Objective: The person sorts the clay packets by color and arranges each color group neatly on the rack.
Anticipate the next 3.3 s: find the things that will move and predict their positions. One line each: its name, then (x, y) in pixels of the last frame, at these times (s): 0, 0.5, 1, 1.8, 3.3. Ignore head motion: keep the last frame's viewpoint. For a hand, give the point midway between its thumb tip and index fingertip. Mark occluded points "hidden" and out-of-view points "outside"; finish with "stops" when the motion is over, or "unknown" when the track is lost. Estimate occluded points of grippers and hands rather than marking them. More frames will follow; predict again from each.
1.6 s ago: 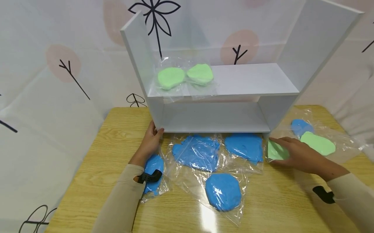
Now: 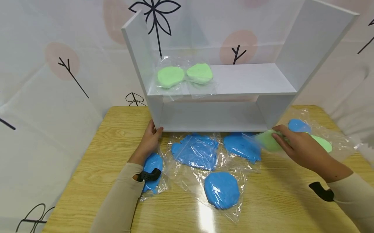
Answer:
green clay packet: (269, 140) (268, 133) (268, 117) (275, 69) hidden
right hand: (278, 135) (277, 125) (282, 108) (300, 51) unknown

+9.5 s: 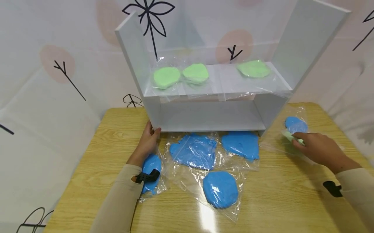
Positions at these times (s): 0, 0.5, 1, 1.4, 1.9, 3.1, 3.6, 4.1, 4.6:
green clay packet: (294, 138) (290, 137) (289, 134) (288, 133) (284, 136) (262, 117) (253, 95) (251, 56) hidden
right hand: (298, 141) (297, 138) (300, 131) (301, 131) (296, 133) (286, 113) (279, 83) (274, 37) unknown

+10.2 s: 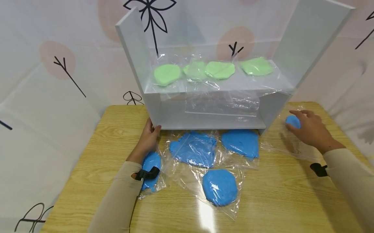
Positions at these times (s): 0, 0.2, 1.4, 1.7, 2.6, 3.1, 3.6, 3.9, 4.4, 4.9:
small blue clay packet: (294, 122) (293, 122) (291, 123) (292, 124) (293, 135) (292, 142) (288, 145) (283, 147) (272, 142) (257, 129)
right hand: (295, 117) (295, 118) (294, 120) (294, 122) (293, 134) (292, 141) (285, 144) (278, 145) (266, 140) (256, 128)

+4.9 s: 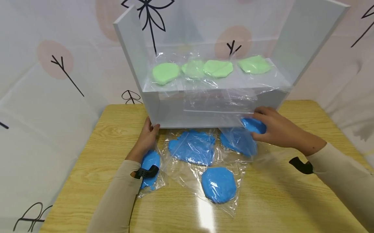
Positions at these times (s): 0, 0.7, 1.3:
small blue clay packet: (254, 126) (240, 112) hidden
right hand: (255, 126) (238, 113) unknown

